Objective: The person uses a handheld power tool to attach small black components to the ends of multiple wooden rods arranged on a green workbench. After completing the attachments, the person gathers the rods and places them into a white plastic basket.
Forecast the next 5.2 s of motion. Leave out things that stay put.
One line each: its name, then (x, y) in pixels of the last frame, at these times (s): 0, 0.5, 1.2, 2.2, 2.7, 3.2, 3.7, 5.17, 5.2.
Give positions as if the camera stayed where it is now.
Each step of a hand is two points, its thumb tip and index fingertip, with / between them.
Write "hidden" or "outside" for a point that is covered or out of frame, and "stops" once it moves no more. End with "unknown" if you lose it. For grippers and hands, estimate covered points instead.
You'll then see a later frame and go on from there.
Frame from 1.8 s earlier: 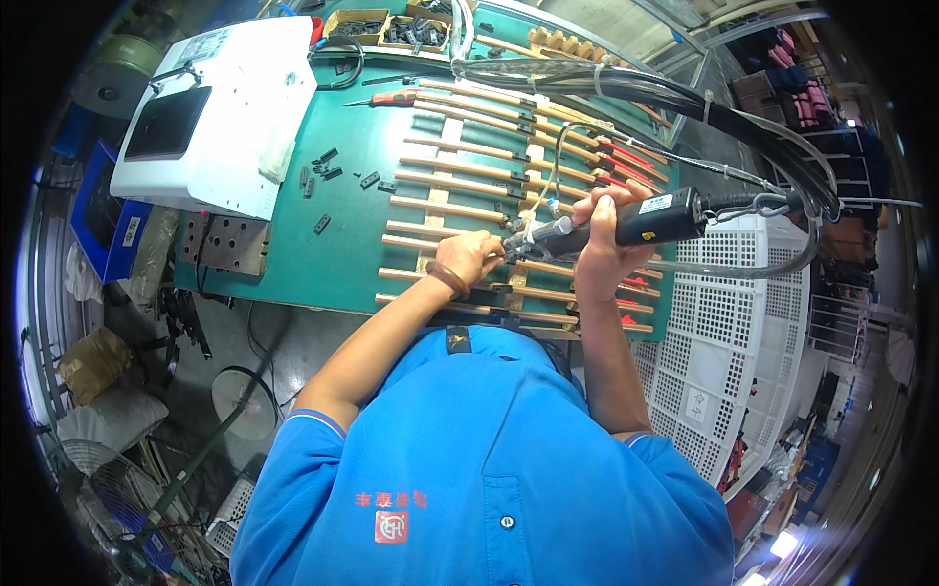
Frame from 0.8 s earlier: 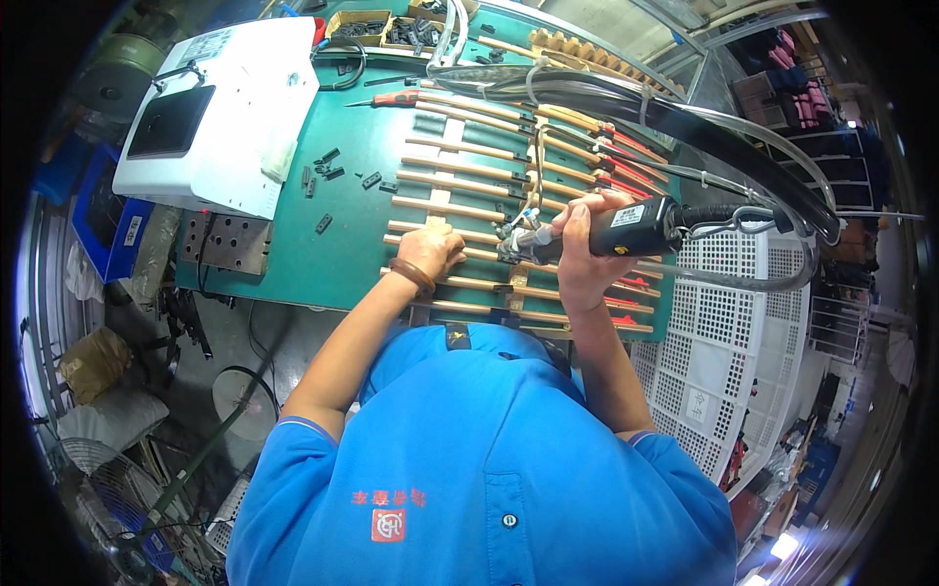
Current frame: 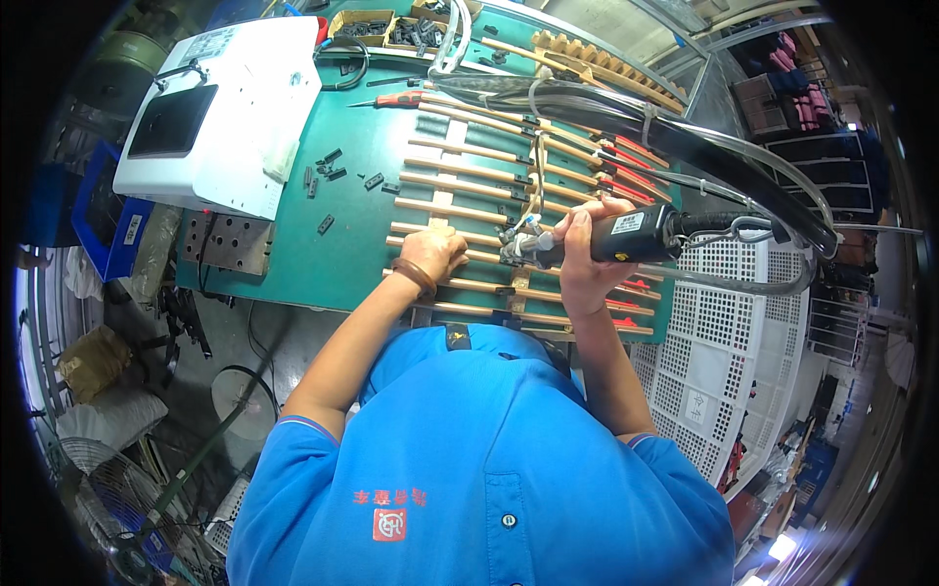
black electric screwdriver: (605, 239) (593, 237) (584, 236) (694, 228) (657, 258) (633, 266) (618, 281) (606, 287) (606, 287)
left hand: (464, 258)/(457, 249) (465, 257)/(457, 250) (465, 257)/(458, 249) (448, 287)/(455, 285) (337, 212)/(338, 205) (471, 295)/(481, 275) (493, 292)/(494, 281) stops
right hand: (577, 214)/(606, 195) (555, 216)/(592, 199) (542, 215)/(573, 197) (678, 198)/(699, 175) (642, 225)/(668, 205) (619, 236)/(648, 218) (590, 254)/(630, 238) (577, 261)/(614, 247) (577, 261)/(612, 247)

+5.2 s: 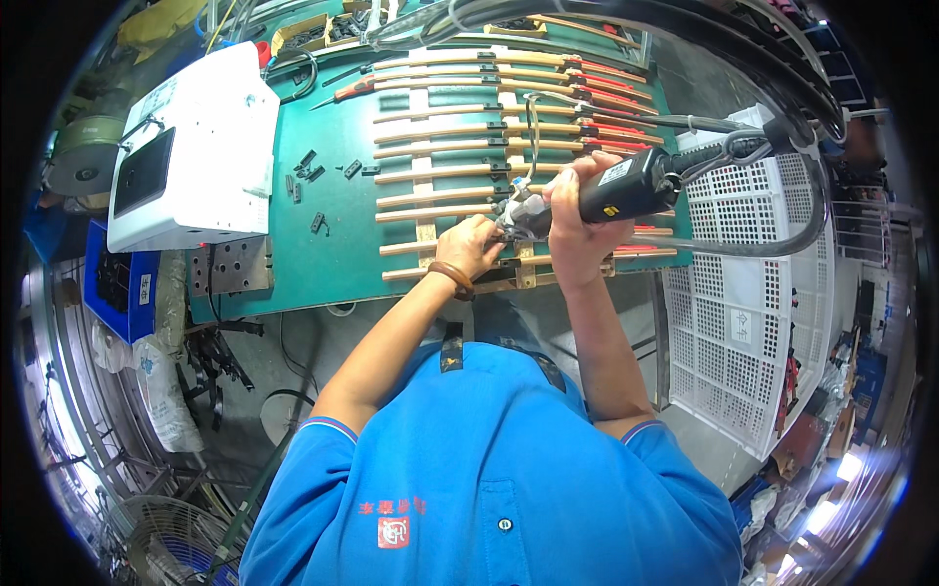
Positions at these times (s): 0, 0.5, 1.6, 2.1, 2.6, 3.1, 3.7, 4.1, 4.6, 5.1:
black electric screwdriver: (599, 198) (585, 206) (578, 195) (565, 215) (575, 191) (667, 142) (639, 167) (630, 168) (629, 165) (627, 159)
left hand: (500, 246)/(496, 236) (477, 244)/(472, 237) (481, 243)/(472, 237) (481, 240)/(473, 233) (479, 238)/(473, 230) (486, 240)/(485, 225) (497, 241)/(499, 232) (497, 239)/(499, 230) (494, 237)/(501, 226) (481, 230)/(491, 219)
right hand: (559, 179)/(592, 155) (540, 187)/(571, 166) (537, 176)/(556, 166) (516, 203)/(534, 193) (543, 167)/(564, 152) (654, 107)/(685, 83) (609, 138)/(641, 112) (605, 139)/(634, 116) (605, 135)/(629, 114) (603, 122)/(620, 109)

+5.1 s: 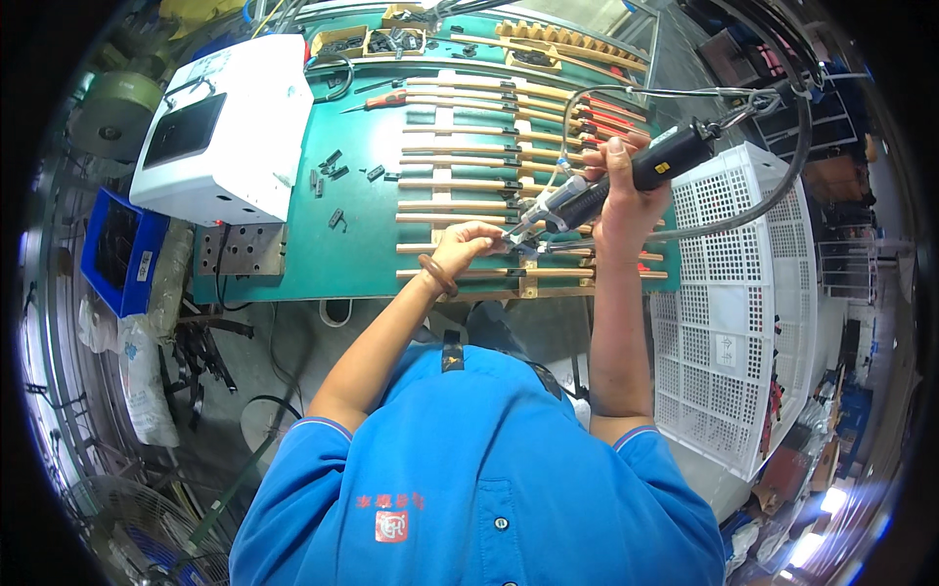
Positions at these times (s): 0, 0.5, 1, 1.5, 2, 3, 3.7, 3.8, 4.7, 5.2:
black electric screwdriver: (631, 174) (623, 164) (633, 155) (628, 161) (643, 174) (613, 198) (606, 203) (606, 205) (590, 219) (585, 221)
left hand: (492, 242)/(502, 232) (441, 218)/(448, 210) (451, 221)/(460, 212) (516, 240)/(521, 228) (483, 242)/(490, 238) (506, 258)/(503, 244) (510, 255)/(504, 246) (508, 255)/(504, 248) (467, 254)/(467, 247) (470, 252)/(467, 247)
right hand: (613, 143)/(627, 134) (617, 122)/(633, 118) (630, 110)/(647, 108) (627, 116)/(644, 113) (636, 131)/(652, 126) (597, 177)/(616, 159) (584, 183)/(611, 165) (583, 185)/(612, 167) (553, 199)/(568, 190) (549, 204)/(567, 192)

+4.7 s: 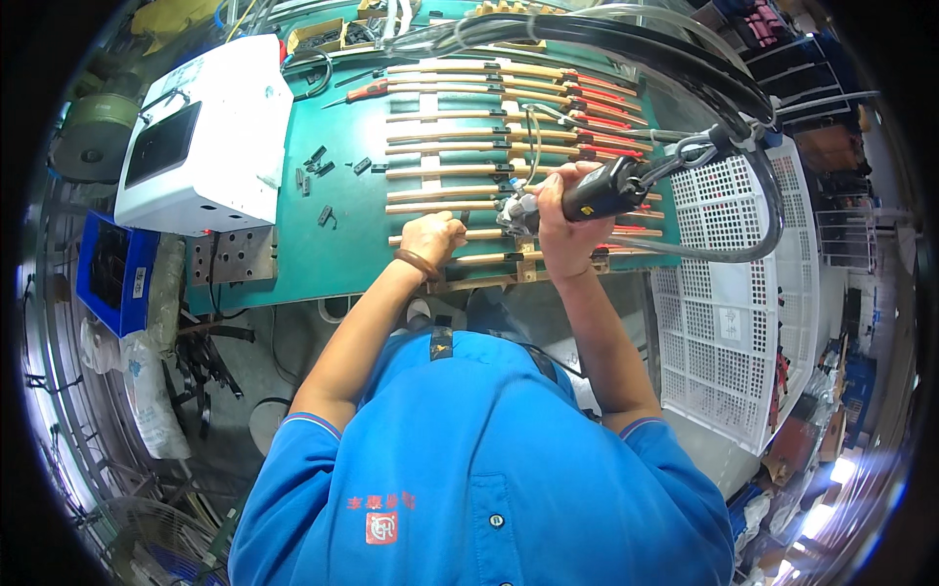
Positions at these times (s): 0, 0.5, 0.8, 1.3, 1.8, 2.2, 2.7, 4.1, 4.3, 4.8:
black electric screwdriver: (587, 198) (582, 200) (577, 203) (607, 178) (655, 169) (642, 186) (634, 202) stops
left hand: (463, 240)/(461, 233) (466, 237)/(461, 233) (465, 237)/(460, 234) (466, 235)/(461, 232) (477, 248)/(483, 240) (488, 253)/(495, 256) (488, 259)/(499, 261) (491, 254)/(490, 267) (491, 252)/(493, 266) (503, 256)/(501, 270)
right hand: (547, 179)/(562, 169) (543, 184)/(561, 170) (535, 187)/(549, 183) (589, 151)/(604, 139) (641, 136)/(657, 115) (624, 159)/(637, 137) (614, 171)/(629, 145) (606, 167)/(624, 143) (602, 167)/(626, 144) (606, 175)/(627, 152)

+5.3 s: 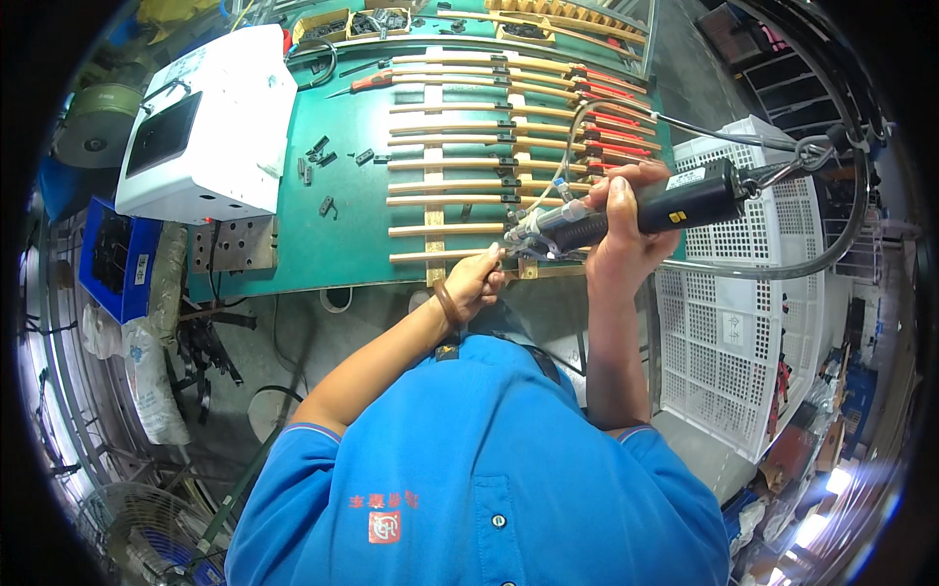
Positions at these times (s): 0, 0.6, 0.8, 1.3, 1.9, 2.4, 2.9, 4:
black electric screwdriver: (637, 212) (623, 209) (624, 207) (633, 211) (621, 217) (621, 214) (618, 218) (588, 229)
left hand: (496, 243)/(496, 264) (495, 250)/(495, 261) (496, 248)/(496, 262) (483, 241)/(494, 261) (507, 258)/(507, 244) (507, 259)/(504, 248) (506, 258)/(503, 247) (468, 259)/(461, 251)
right hand: (616, 184)/(640, 165) (600, 184)/(619, 161) (601, 180)/(618, 161) (609, 183)/(629, 169) (590, 192)/(610, 181) (593, 192)/(611, 181) (587, 196)/(608, 183) (548, 210)/(569, 199)

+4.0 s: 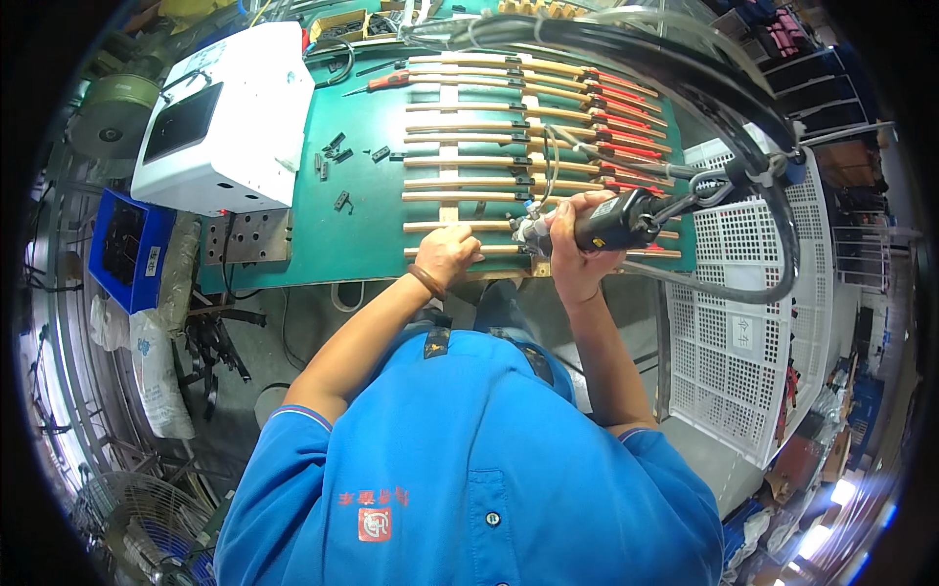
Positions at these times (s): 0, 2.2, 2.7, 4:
black electric screwdriver: (599, 226) outside outside outside
left hand: (479, 258)/(473, 250) (479, 233)/(483, 228) (471, 261)/(475, 256) (483, 228)/(486, 223)
right hand: (560, 207)/(580, 196) outside outside outside

